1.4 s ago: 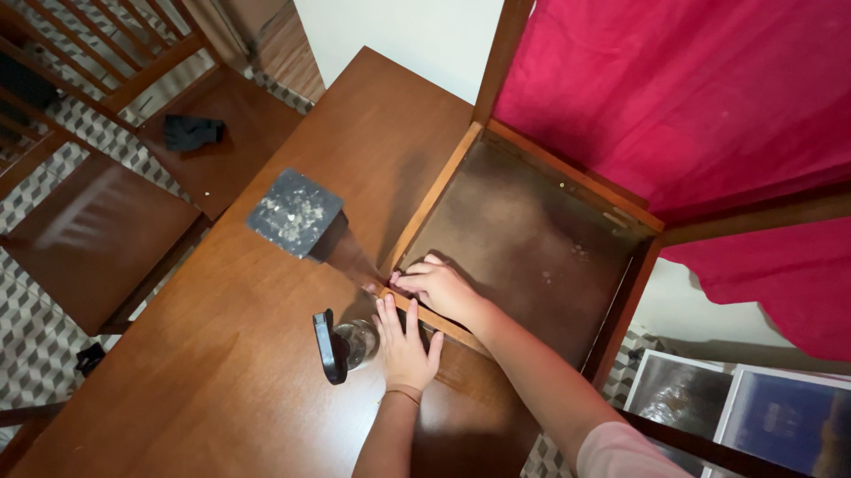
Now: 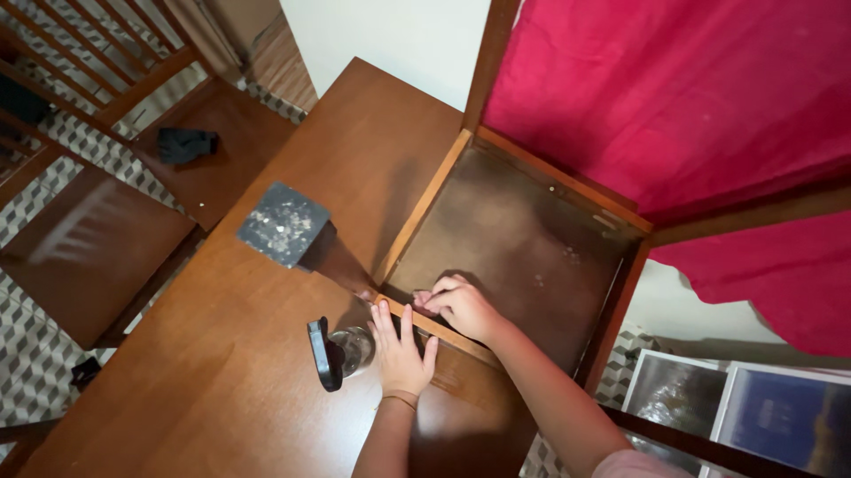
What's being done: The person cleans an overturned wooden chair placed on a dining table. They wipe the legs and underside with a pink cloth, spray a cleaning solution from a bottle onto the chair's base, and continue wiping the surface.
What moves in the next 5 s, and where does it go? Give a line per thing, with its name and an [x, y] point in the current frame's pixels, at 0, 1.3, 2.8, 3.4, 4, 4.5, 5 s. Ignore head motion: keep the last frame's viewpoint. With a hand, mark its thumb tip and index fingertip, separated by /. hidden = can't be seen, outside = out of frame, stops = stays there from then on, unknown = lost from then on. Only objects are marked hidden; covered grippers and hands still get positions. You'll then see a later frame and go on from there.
pink cloth: [424, 300] [513, 214] [554, 253] [567, 250] [545, 282] [546, 294] [546, 294]
left hand: [434, 336]/[406, 304] [437, 337]/[408, 306] [437, 340]/[406, 307] [438, 342]/[407, 309] [436, 340]/[406, 308] [446, 351]/[403, 324] [455, 356]/[420, 326]
right hand: [442, 310]/[428, 306] [514, 232]/[511, 220] [534, 282]/[557, 264] [546, 263]/[547, 239] [505, 311]/[520, 273] [612, 457]/[608, 442] [611, 310]/[606, 296]

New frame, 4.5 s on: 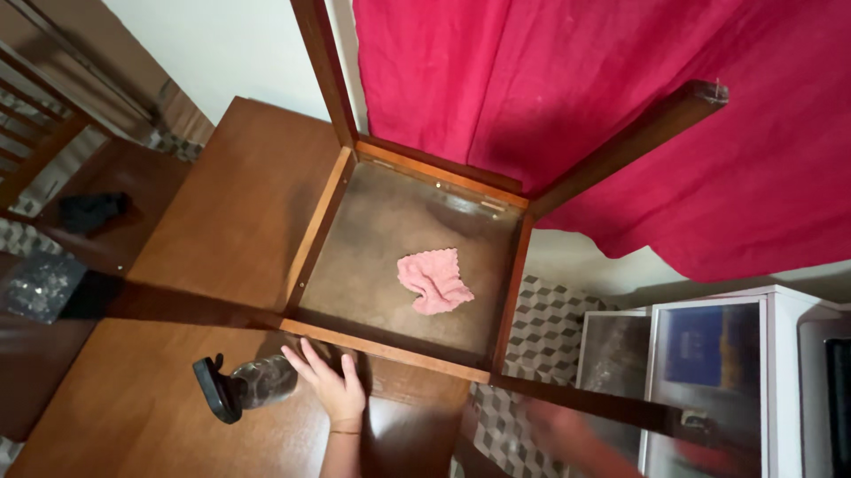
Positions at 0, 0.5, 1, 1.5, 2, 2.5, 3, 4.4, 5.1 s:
pink cloth: [433, 280] [433, 280] [388, 280] [378, 323] [440, 352] [482, 299] [481, 324] [510, 240] [463, 227]
left hand: [349, 355]/[302, 340] [361, 358]/[319, 338] [365, 357]/[323, 338] stops
right hand: [524, 416]/[518, 403] [490, 281]/[481, 270] [399, 302]/[379, 292] [392, 350]/[385, 347] [460, 365]/[466, 362] [485, 322]/[477, 319] [487, 343]/[485, 347] [500, 253]/[521, 231] [462, 254]/[464, 238]

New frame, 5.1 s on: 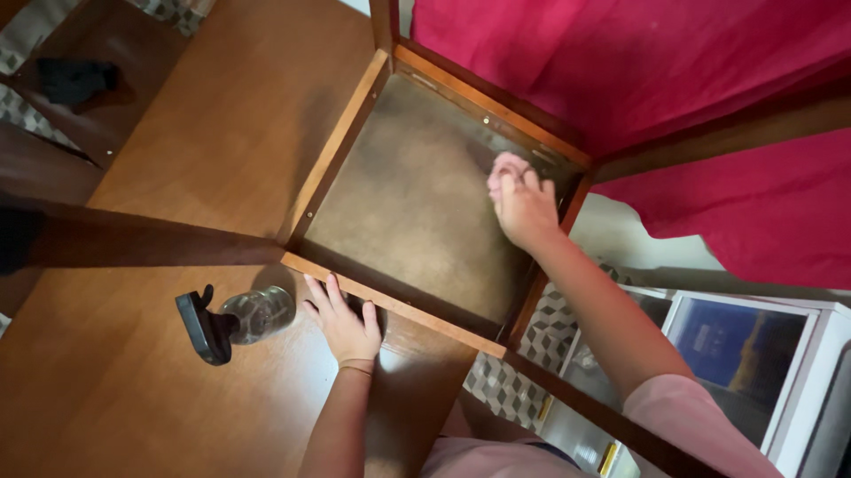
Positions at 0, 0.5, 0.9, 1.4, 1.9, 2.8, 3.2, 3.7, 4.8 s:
pink cloth: [505, 173] [531, 227] [487, 275] [478, 317] [566, 218] [562, 214] [575, 189] [582, 174] [546, 261]
right hand: [497, 203]/[503, 185] [515, 260]/[521, 241] [483, 308]/[482, 307] [469, 334]/[484, 322] [581, 237]/[582, 231] [567, 218]/[568, 217] [568, 187]/[589, 187] [572, 175]/[578, 165] [529, 278]/[534, 274]

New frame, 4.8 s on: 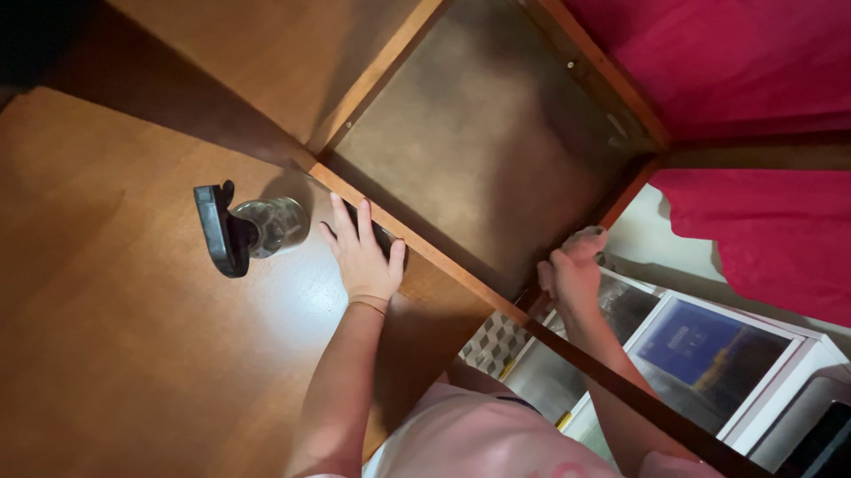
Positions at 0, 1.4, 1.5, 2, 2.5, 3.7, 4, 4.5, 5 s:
pink cloth: [580, 246] [630, 187] [639, 178] [592, 234] [569, 272] [570, 276] [537, 289] [546, 271] [597, 228]
right hand: [555, 258]/[563, 255] [609, 192]/[610, 194] [617, 180]/[624, 178] [574, 242]/[573, 243] [560, 271]/[549, 274] [590, 287]/[558, 278] [563, 304]/[554, 287] [560, 283]/[555, 267] [602, 240]/[602, 222]

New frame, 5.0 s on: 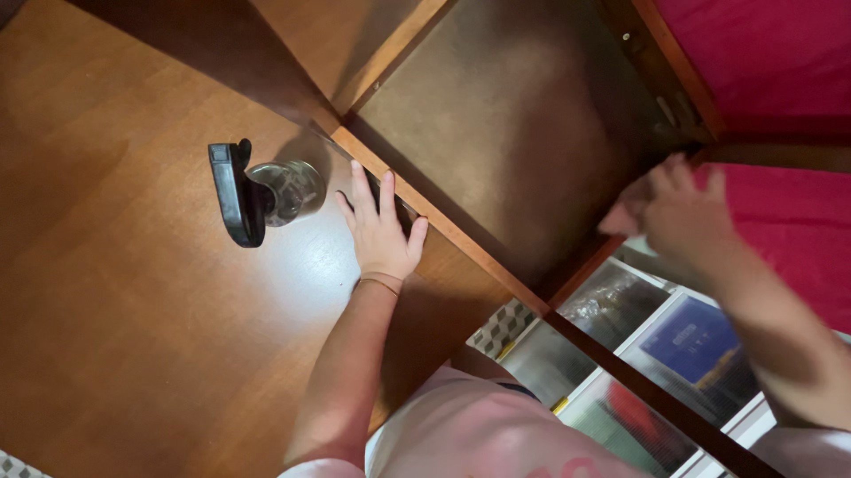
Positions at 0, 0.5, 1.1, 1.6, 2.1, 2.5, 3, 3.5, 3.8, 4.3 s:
pink cloth: [628, 215] [619, 180] [636, 208] [642, 259] [694, 250] [669, 270] [622, 255] [609, 271] [636, 256] [619, 270]
left hand: [426, 218]/[388, 173] [422, 217]/[384, 174] [420, 211]/[387, 166] [649, 241]/[650, 209] [682, 275]/[670, 269] [703, 298]/[693, 287] [651, 247]/[625, 255] [610, 265]/[613, 270] [632, 305]/[644, 296] [596, 224]/[596, 222]
right hand: [633, 227]/[633, 209] [653, 185]/[659, 167] [658, 225]/[656, 191] [650, 229]/[633, 221] [692, 249]/[678, 235] [716, 234]/[695, 222] [698, 230]/[677, 220] [693, 270]/[682, 263] [698, 253]/[680, 246] [662, 307]/[694, 257]

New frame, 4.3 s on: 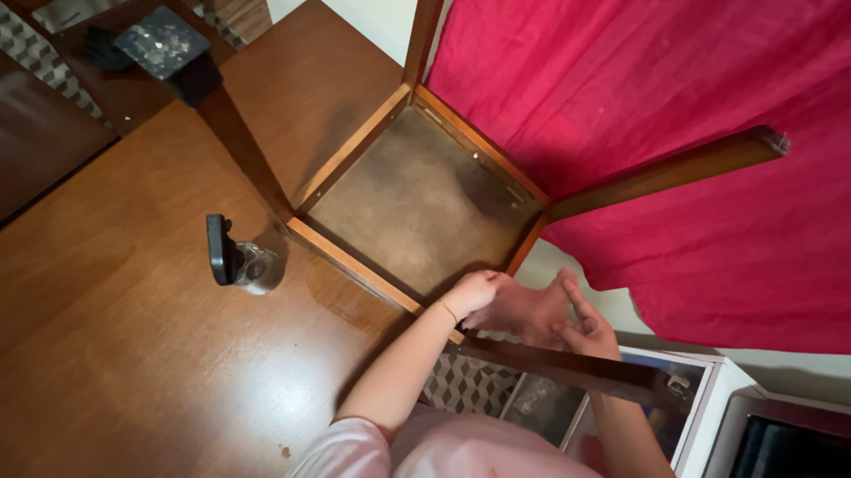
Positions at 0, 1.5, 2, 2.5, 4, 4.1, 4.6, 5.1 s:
pink cloth: [524, 308] [521, 306] [523, 301] [535, 291] [514, 286] [508, 281] [508, 268] [525, 274]
left hand: [501, 277]/[504, 278] [502, 259]/[506, 284] [504, 251]/[510, 286] [504, 256]/[512, 272] [513, 262]/[509, 294] [513, 256]/[517, 286] [505, 245]/[525, 272] [506, 279]/[492, 304]
right hand: [555, 325]/[567, 282] [549, 329]/[560, 278] [550, 321]/[563, 267] [551, 313]/[571, 262] [532, 305]/[540, 255] [526, 296]/[536, 249] [530, 285]/[538, 241] [544, 300]/[551, 266]

